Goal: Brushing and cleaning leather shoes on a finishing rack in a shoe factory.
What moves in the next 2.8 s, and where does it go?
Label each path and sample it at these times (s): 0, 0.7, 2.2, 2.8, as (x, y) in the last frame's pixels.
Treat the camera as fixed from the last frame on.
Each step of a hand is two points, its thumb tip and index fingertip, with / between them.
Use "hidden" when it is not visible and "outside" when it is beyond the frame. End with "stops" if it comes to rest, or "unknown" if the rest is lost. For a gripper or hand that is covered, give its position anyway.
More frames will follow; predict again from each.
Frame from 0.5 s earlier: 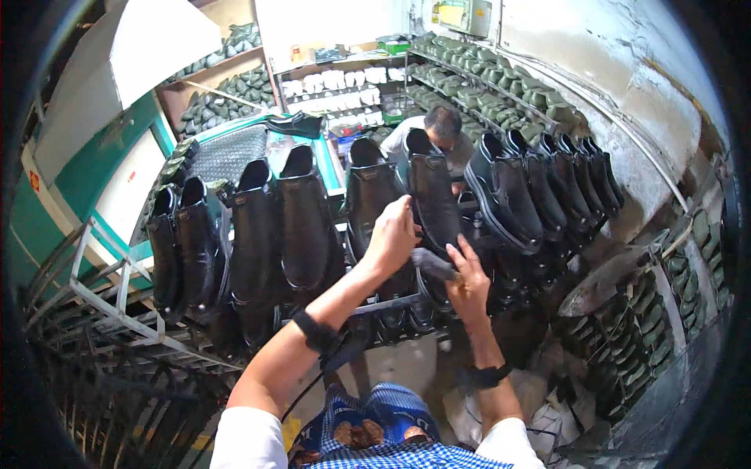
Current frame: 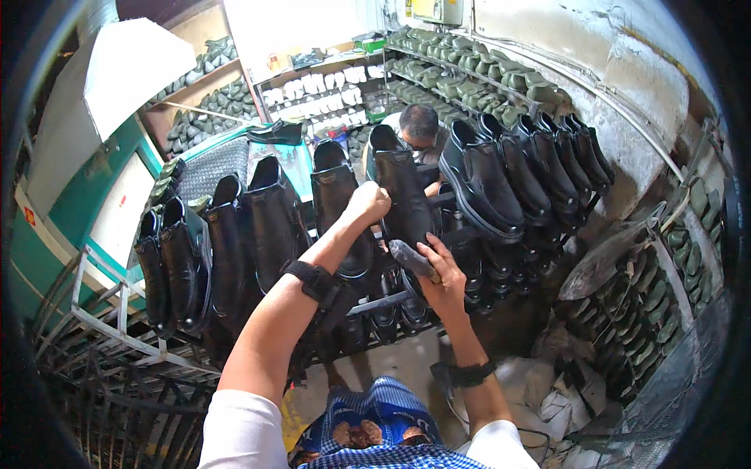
dark gray shoe brush: (413, 260) (401, 256) (413, 252) (477, 201)
left hand: (387, 193)/(376, 198) (387, 196)/(386, 183) (370, 178)/(368, 193) (351, 368)/(343, 371)
right hand: (422, 268)/(424, 245) (414, 270)/(417, 245) (412, 266)/(419, 247) (484, 225)/(503, 205)

